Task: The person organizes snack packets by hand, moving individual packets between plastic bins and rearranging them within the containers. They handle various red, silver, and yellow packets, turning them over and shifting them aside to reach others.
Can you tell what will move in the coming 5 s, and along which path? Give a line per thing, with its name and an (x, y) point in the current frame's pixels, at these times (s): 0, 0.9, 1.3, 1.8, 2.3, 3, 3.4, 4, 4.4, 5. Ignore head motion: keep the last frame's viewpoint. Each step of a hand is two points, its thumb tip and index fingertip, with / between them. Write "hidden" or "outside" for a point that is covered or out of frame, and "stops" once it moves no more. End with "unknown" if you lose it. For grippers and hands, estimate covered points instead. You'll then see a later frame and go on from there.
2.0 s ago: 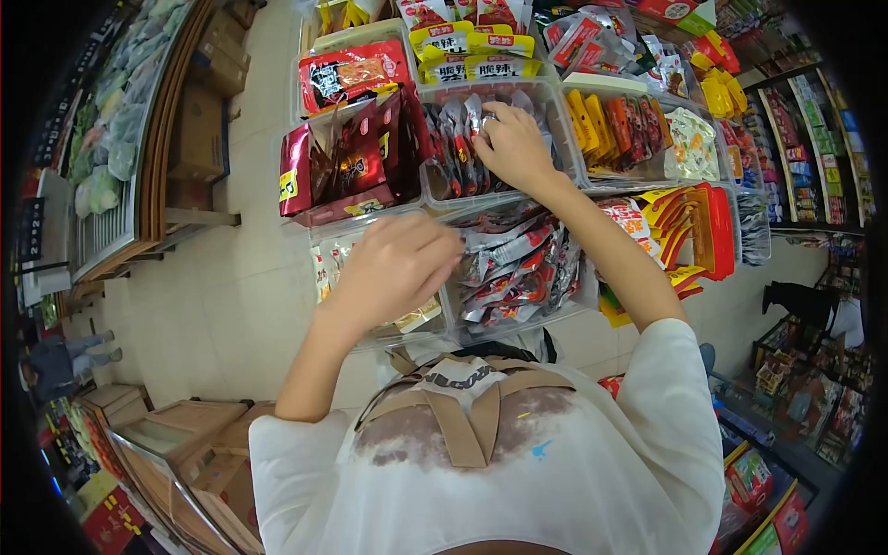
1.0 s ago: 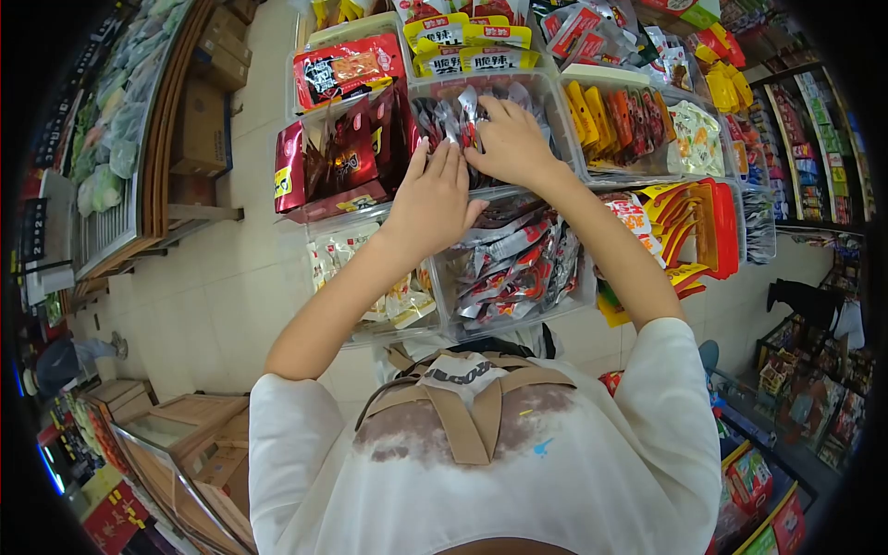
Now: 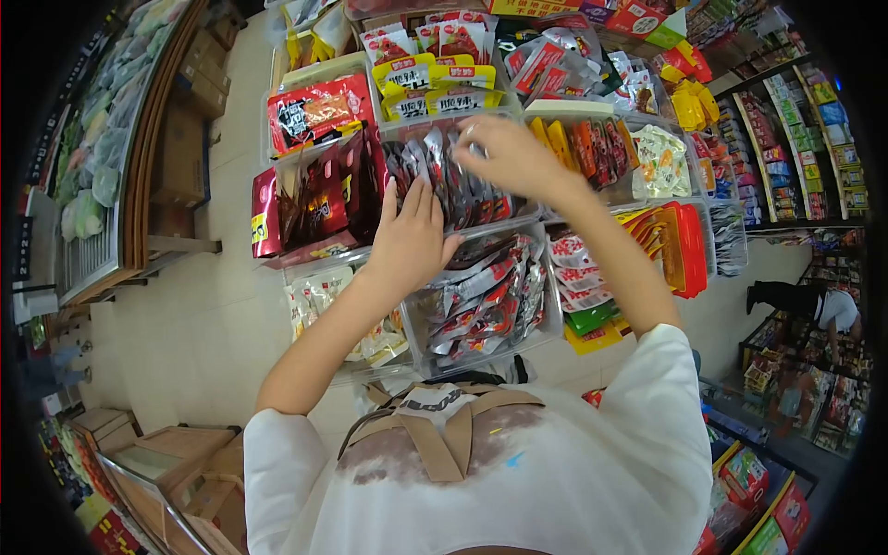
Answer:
silver snack packet with red label: (541, 68) (574, 81) (502, 100) (529, 144) (507, 170) (460, 169) (458, 169) hidden hidden hidden
left hand: (454, 237)/(431, 197) (480, 167)/(457, 121) (471, 132)/(474, 123) (457, 205)/(473, 181) (440, 208)/(452, 193) (432, 213)/(440, 202) (433, 213)/(442, 201) (456, 161)/(454, 151) (445, 177)/(445, 158) (449, 229)/(458, 229)
right hand: (461, 156)/(466, 148) (595, 53)/(587, 43) (661, 102)/(644, 70) (541, 140)/(547, 117) (506, 156)/(500, 101) (457, 172)/(460, 138) (457, 171)/(457, 137) (465, 166)/(463, 139) (457, 162)/(461, 134) (462, 155)/(466, 145)

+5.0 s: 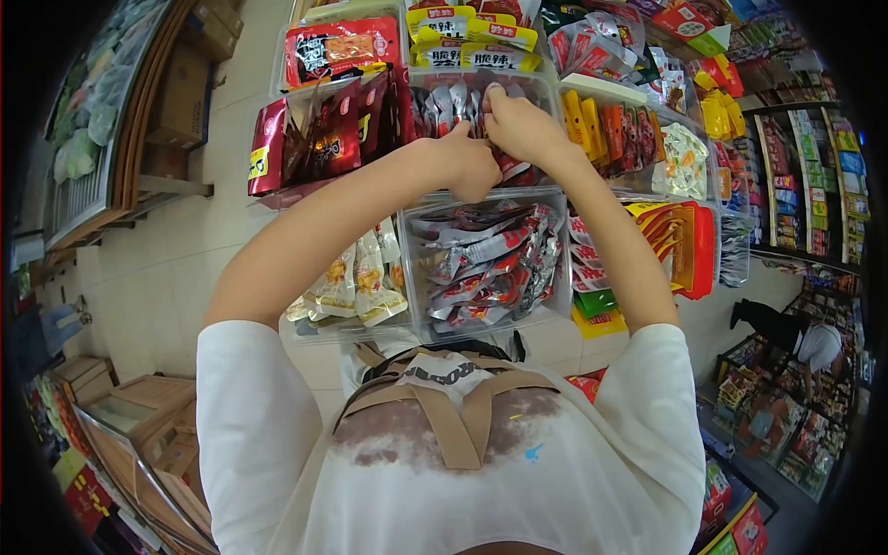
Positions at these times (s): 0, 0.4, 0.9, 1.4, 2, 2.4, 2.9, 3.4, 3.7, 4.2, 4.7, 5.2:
row of silver and red snack packets: (469, 132) (470, 132) (464, 133) (466, 136) (468, 140) (473, 135) (479, 133) (475, 135) (475, 143) (470, 143) (466, 141) (488, 141)
left hand: (468, 187)/(476, 189) (457, 203)/(478, 193) (462, 173)/(475, 166) (472, 152)/(467, 150) (461, 147)/(457, 145) (454, 167)/(464, 160) (484, 163)/(505, 149) (492, 144)/(504, 137) (500, 128)/(504, 127) (501, 120)/(500, 118) (497, 111)/(501, 108) (510, 111)/(515, 103)
right hand: (492, 113)/(496, 104) (483, 128)/(487, 112) (493, 132)/(494, 110) (501, 126)/(501, 92) (495, 131)/(499, 121) (490, 133)/(496, 122) (536, 136)/(541, 133) (526, 139)/(533, 141) (528, 140)/(536, 139) (522, 147)/(529, 150) (521, 149)/(530, 153) (568, 107)/(572, 104)

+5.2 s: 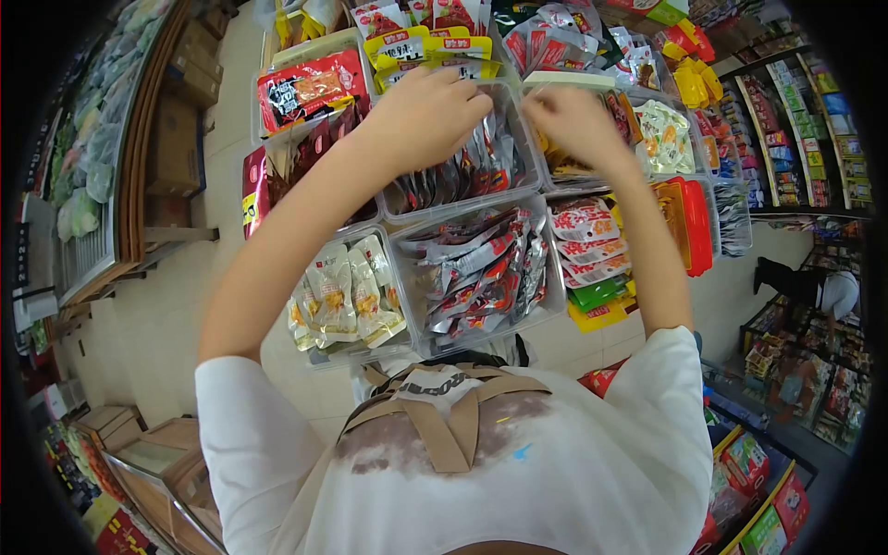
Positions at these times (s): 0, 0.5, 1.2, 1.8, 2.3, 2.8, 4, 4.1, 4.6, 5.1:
silver snack packet with red label: (563, 49) (557, 44) (561, 145) (567, 169) (632, 170) (596, 155) (496, 136) (494, 141) (493, 143) (486, 144)
row of silver and red snack packets: (452, 157) (443, 143) (443, 143) (443, 143) (443, 143) (453, 142) (439, 146) stops
left hand: (466, 124)/(469, 115) (425, 245)/(431, 237) (532, 177)/(511, 160) (540, 187)/(551, 197) (613, 277)/(617, 290) (475, 161)/(501, 148) (451, 165)/(478, 153) (454, 162)/(479, 148) (453, 169)/(472, 159) (465, 164)/(469, 164)
right hand: (527, 107)/(533, 104) (565, 53)/(563, 37) (593, 98)/(582, 95) (651, 179)/(618, 128) (666, 184)/(679, 158) (615, 134)/(611, 117) (488, 127)/(503, 111) (500, 127)/(512, 123) (507, 138)/(508, 129) (491, 143)/(497, 137)

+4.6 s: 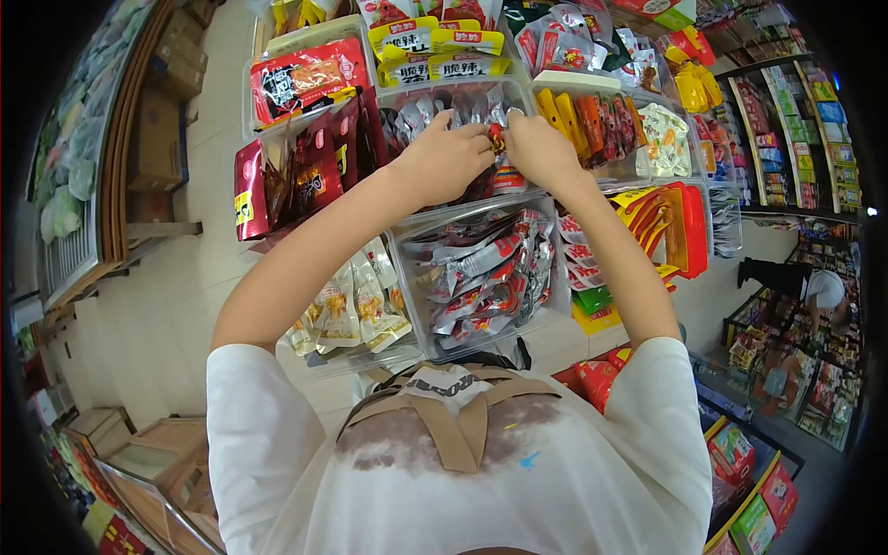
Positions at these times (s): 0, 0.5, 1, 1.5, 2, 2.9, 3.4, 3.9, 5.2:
row of silver and red snack packets: (447, 144) (447, 148) (458, 153) (451, 154) (454, 151) (464, 155) stops
left hand: (462, 168)/(481, 159) (473, 164)/(477, 163) (478, 145)/(506, 131) (460, 145)/(496, 132) (454, 149)/(497, 132) (467, 136)/(499, 124) (465, 152)/(491, 136) (464, 151)/(491, 135) (462, 147)/(501, 127)
right hand: (517, 138)/(517, 128) (500, 143)/(506, 137) (528, 159)/(522, 148) (522, 161)/(529, 136) (527, 165)/(526, 158) (529, 154)/(543, 162) (534, 155)/(543, 149) (514, 153)/(524, 134) (525, 143)/(529, 131)

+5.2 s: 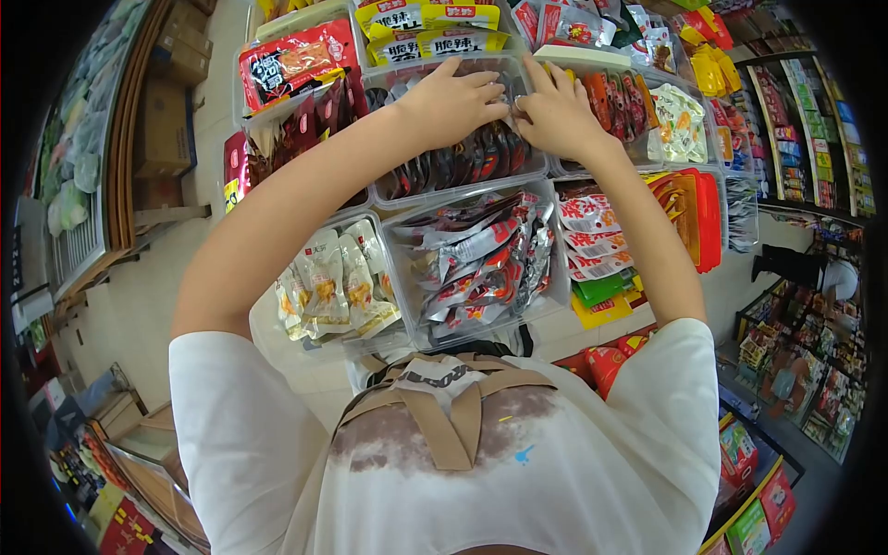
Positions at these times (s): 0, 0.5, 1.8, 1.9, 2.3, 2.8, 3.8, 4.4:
left hand: (455, 126)/(497, 104) (458, 130)/(507, 105) (460, 125)/(509, 107) (476, 122)/(505, 109) (490, 132)/(509, 126) (495, 141)/(500, 135) (474, 77)/(495, 68) (480, 90)/(483, 80)
right hand: (524, 121)/(529, 108) (529, 117)/(526, 93) (526, 121)/(525, 107) (527, 119)/(525, 104) (528, 119)/(526, 107) (531, 114)/(527, 106) (523, 126)/(522, 108) (501, 109)/(508, 93)

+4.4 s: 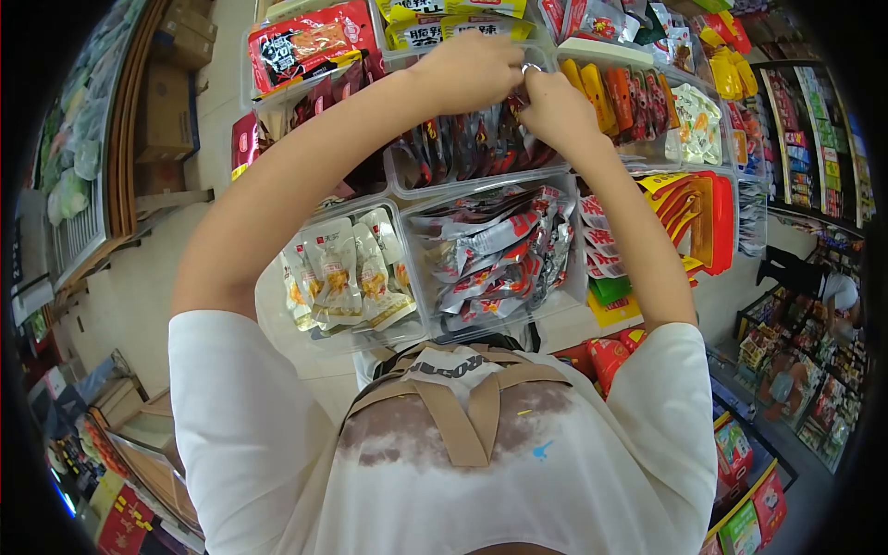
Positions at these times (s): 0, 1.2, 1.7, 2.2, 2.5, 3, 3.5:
row of silver and red snack packets: (468, 128) (471, 133) (468, 132) (468, 109) (462, 119) (456, 118) (471, 112)
left hand: (506, 79)/(509, 70) (502, 119)/(501, 114) (501, 113)/(504, 111) (482, 157)/(490, 126) (526, 207)/(507, 150) (527, 213)/(509, 158) (520, 212)/(522, 161)
right hand: (525, 100)/(532, 84) (541, 110)/(537, 95) (530, 109)/(533, 95) (516, 116)/(524, 107) (486, 89)/(501, 78) (489, 106)/(490, 86) (535, 54)/(540, 55)

